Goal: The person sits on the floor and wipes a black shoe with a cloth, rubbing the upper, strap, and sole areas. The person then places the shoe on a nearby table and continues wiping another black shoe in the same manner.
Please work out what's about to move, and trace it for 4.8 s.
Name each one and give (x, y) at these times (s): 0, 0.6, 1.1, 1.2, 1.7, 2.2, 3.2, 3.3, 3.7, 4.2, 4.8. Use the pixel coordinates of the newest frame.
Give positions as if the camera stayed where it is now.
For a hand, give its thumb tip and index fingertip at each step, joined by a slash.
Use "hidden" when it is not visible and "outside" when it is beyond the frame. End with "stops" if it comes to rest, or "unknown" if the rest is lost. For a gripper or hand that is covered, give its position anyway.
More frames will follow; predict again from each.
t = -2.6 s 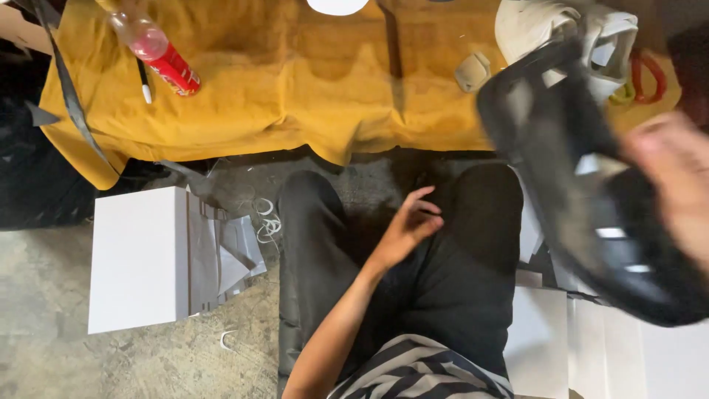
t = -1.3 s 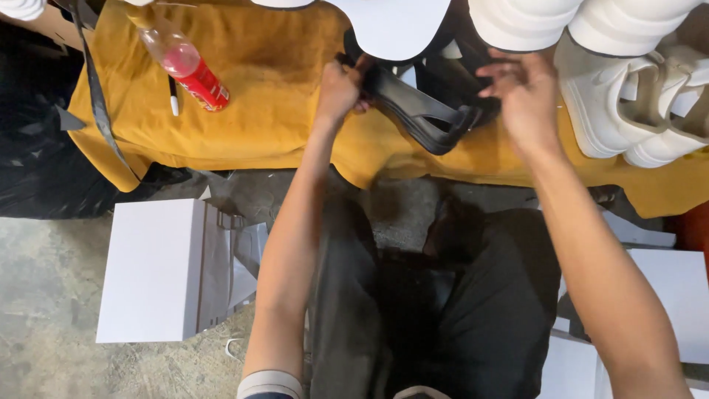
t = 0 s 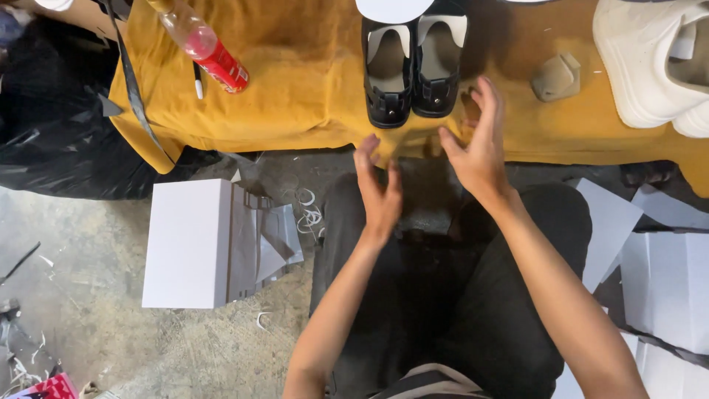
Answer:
black strap shoe: (439, 61) (439, 60) (483, 219) (478, 229) (450, 246) (445, 253) (426, 264) (434, 293) (418, 333) (421, 319) (453, 314)
folded beige cloth: (555, 78) (555, 78) (555, 78) (555, 78) (555, 78) (555, 78) (555, 78) (555, 78) (555, 78) (523, 182) (486, 303)
left hand: (393, 161)/(378, 138) (420, 201)/(420, 197) (405, 206)/(432, 168) (436, 223)/(429, 180) (419, 258)/(394, 191) (421, 257)/(396, 193) (400, 291)/(335, 247) (368, 332)/(273, 276) (433, 333)/(416, 336) (410, 297)/(402, 312) (452, 284)/(449, 297)
right hand: (443, 131)/(482, 79) (423, 106)/(439, 84) (547, 312)/(563, 268) (549, 332)/(566, 292) (527, 346)/(534, 301) (513, 350)/(488, 275) (503, 337)/(528, 253) (533, 341)/(548, 249) (415, 277)/(402, 251) (544, 118)/(535, 112) (475, 310)/(486, 290)

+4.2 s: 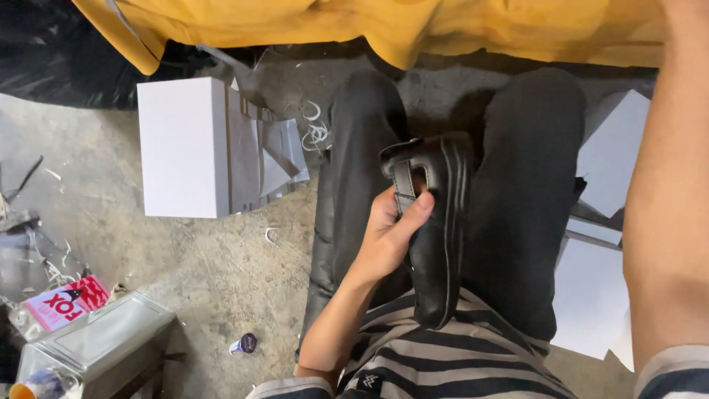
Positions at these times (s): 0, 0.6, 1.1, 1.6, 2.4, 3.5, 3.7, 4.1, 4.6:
black strap shoe: (436, 222) (470, 221) (470, 225) (472, 224) (477, 224) (479, 231) (478, 231) (476, 234) (483, 240)
folded beige cloth: (593, 79) (517, 206) (492, 201) (523, 225) (517, 226) (520, 225) (512, 224) (511, 220) (532, 254)
left hand: (427, 197)/(415, 214) (474, 190)/(468, 204) (473, 206)/(465, 224) (467, 206)/(451, 227) (482, 223)/(486, 217) (483, 228)/(489, 217) (489, 233)/(496, 220) (483, 232)/(490, 220) (486, 251)/(489, 243)
right hand: outside (495, 218)/(512, 196) (494, 201)/(489, 196) (507, 239)/(520, 221) (499, 236)/(515, 235) (516, 218)/(518, 239) (517, 212)/(519, 239) (511, 208)/(514, 234) (510, 251)/(537, 262)

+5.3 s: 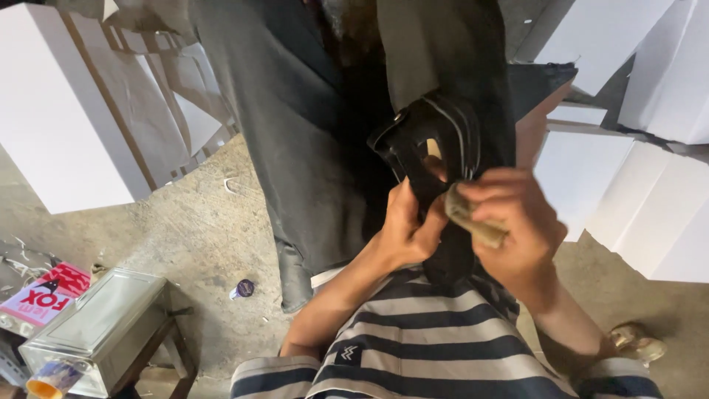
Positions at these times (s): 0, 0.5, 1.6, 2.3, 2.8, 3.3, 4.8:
black strap shoe: (439, 183) (449, 193) (443, 236) (431, 229) (428, 221) (430, 214) (434, 217)
folded beige cloth: (474, 217) (494, 217) (542, 257) (498, 232) (488, 215) (479, 202) (476, 207)
left hand: (443, 195)/(445, 183) (454, 205)/(457, 187) (443, 256)/(447, 234) (431, 220)/(434, 208) (438, 210)/(435, 215) stops
right hand: (455, 201)/(475, 208) (480, 197)/(496, 209) (510, 253)/(544, 230) (462, 228)/(475, 206) (453, 205)/(471, 201) (456, 182)/(484, 193) (449, 183)/(468, 191)

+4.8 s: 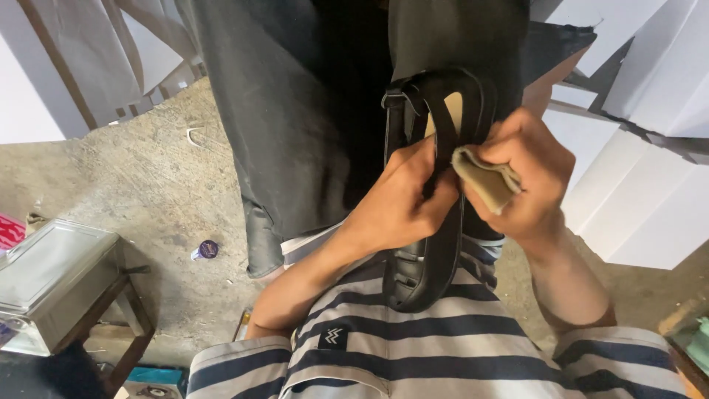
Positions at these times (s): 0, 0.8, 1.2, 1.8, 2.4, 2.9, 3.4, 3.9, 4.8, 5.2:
black strap shoe: (439, 186) (441, 194) (439, 195) (435, 198) (413, 199) (425, 218) (427, 210) (413, 201) (416, 211) (418, 209)
folded beige cloth: (485, 178) (481, 180) (486, 184) (483, 184) (483, 195) (607, 229) (565, 210) (503, 191) (509, 181) (505, 181)
left hand: (447, 174)/(438, 181) (450, 180)/(447, 184) (448, 178)/(455, 174) (441, 179)/(452, 171) (412, 171)/(421, 173) (409, 249)/(416, 236) (414, 250)/(420, 244) (410, 216)/(410, 212) (424, 222)/(426, 212) (423, 220)/(423, 210)
right hand: (458, 148)/(479, 160) (453, 159)/(475, 160) (455, 165)/(479, 167) (445, 176)/(478, 177) (446, 194)/(467, 203) (572, 239)/(584, 219) (535, 215)/(543, 192) (440, 199)/(475, 200) (444, 197)/(491, 196) (433, 195)/(483, 195)

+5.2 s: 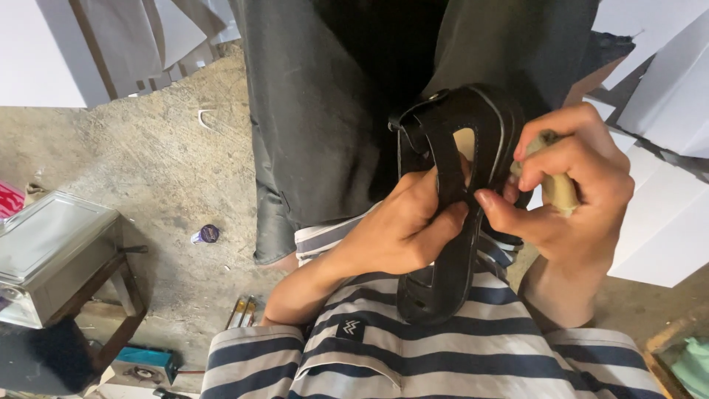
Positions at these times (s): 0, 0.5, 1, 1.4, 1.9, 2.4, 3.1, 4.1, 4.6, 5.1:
black strap shoe: (456, 197) (456, 194) (455, 191) (453, 183) (452, 174) (454, 174) (462, 174) (450, 190) (450, 194) (463, 198)
folded beige cloth: (551, 175) (553, 172) (572, 164) (556, 177) (519, 196) (512, 197) (522, 202) (497, 208) (499, 216) (560, 224)
left hand: (460, 209)/(462, 199) (455, 205)/(463, 197) (456, 195)/(463, 186) (461, 170)/(464, 166) (456, 158)/(466, 150) (460, 155)/(475, 151) (466, 178)/(472, 169) (453, 177)/(462, 177) (451, 182)/(460, 183) (464, 205)/(464, 201)
right hand: (472, 185)/(526, 188) (470, 189)/(527, 182) (531, 163)/(547, 154) (500, 170)/(528, 158) (484, 193)/(471, 163) (481, 188)/(473, 152) (490, 174)/(491, 173) (474, 170)/(469, 169) (474, 178)/(468, 175) (521, 203)/(520, 201)

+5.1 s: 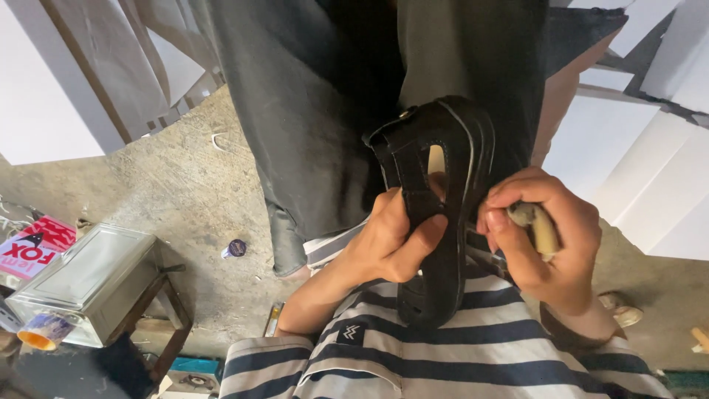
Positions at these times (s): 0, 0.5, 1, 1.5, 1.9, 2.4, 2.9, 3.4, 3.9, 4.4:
black strap shoe: (436, 208) (431, 208) (431, 206) (430, 207) (431, 202) (442, 210) (467, 181) (507, 245) (466, 259) (416, 212)
folded beige cloth: (535, 226) (486, 247) (503, 238) (533, 208) (470, 229) (514, 130) (477, 250) (691, 242) (647, 286) (593, 322)
left hand: (438, 215)/(438, 211) (430, 217)/(424, 219) (435, 214)/(443, 213) (428, 220)/(421, 221) (435, 200)/(434, 192) (448, 211)/(452, 198) (458, 238)/(448, 234) (439, 288)/(471, 292) (451, 298)/(471, 286) (498, 295)/(475, 284)
right hand: (495, 208)/(494, 206) (454, 216)/(452, 209) (455, 216)/(475, 203) (528, 216)/(518, 178) (445, 217)/(455, 193) (494, 95)/(510, 97) (458, 232)/(475, 227) (643, 203)/(696, 199) (618, 253)/(643, 241) (547, 234)/(632, 275)

